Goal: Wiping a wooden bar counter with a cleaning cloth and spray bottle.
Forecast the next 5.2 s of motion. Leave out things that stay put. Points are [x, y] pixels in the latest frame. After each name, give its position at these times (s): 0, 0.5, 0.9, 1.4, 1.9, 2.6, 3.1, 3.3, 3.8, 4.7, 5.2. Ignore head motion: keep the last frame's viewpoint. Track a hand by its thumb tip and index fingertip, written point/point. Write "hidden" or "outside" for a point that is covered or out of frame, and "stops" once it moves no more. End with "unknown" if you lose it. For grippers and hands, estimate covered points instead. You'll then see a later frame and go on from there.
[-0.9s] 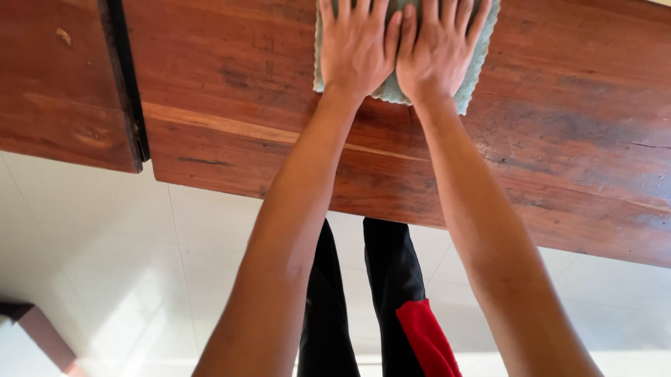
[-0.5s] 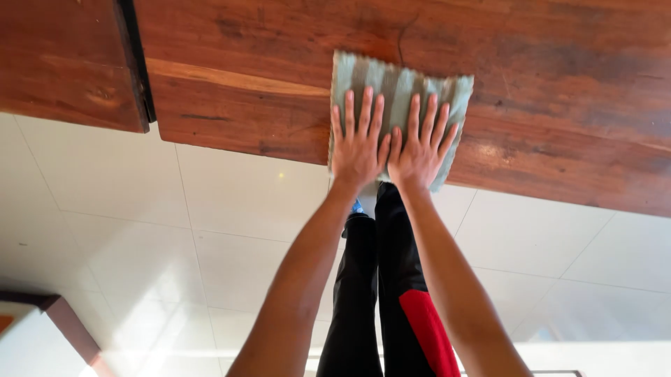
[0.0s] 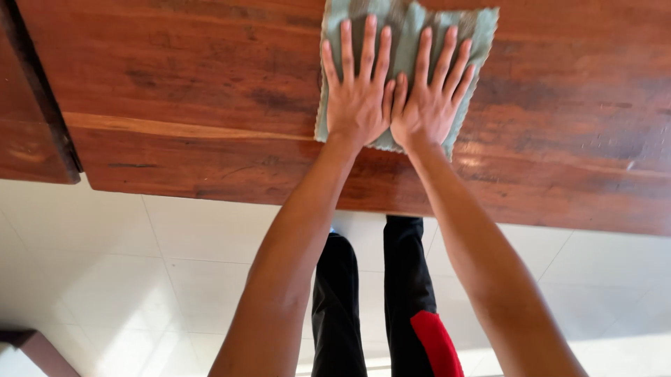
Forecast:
green striped cleaning cloth: [401, 75] [418, 48] [441, 183] [520, 67] [530, 122] [616, 91] [622, 137] [623, 195] outside [512, 182] [278, 132]
left hand: [394, 80]/[385, 33] [409, 53]/[396, 7] [431, 187]/[426, 157] [505, 67]/[515, 16] [515, 129]/[513, 89] [600, 87]/[615, 39] [600, 136]/[615, 99] [601, 193]/[621, 164] outside [492, 194]/[509, 167] [273, 149]/[251, 117]
right hand: [402, 74]/[429, 34] [417, 45]/outside [435, 185]/[454, 157] [519, 69]/[553, 23] [537, 129]/[565, 91] [629, 94]/[665, 51] [636, 144]/outside [627, 201]/[662, 177] outside [501, 185]/[536, 163] [267, 138]/[279, 95]

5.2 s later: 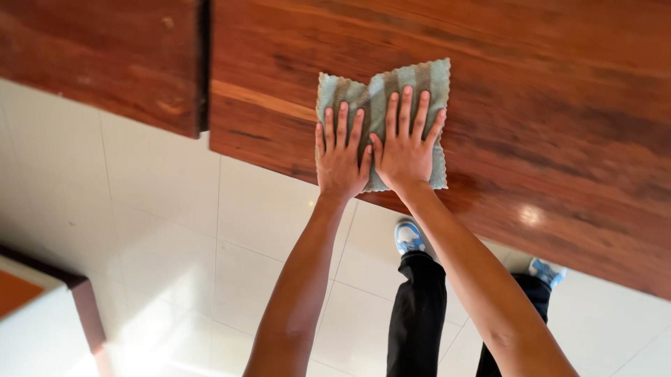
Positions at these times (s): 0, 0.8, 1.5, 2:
green striped cleaning cloth: [383, 130] [240, 62] [319, 144] [373, 170]
left hand: [371, 146]/[362, 112] [242, 81]/[214, 64] [318, 155]/[292, 140] [371, 178]/[341, 170]
right hand: [372, 133]/[394, 96] [227, 61]/[214, 21] [323, 150]/[314, 119] [381, 173]/[372, 146]

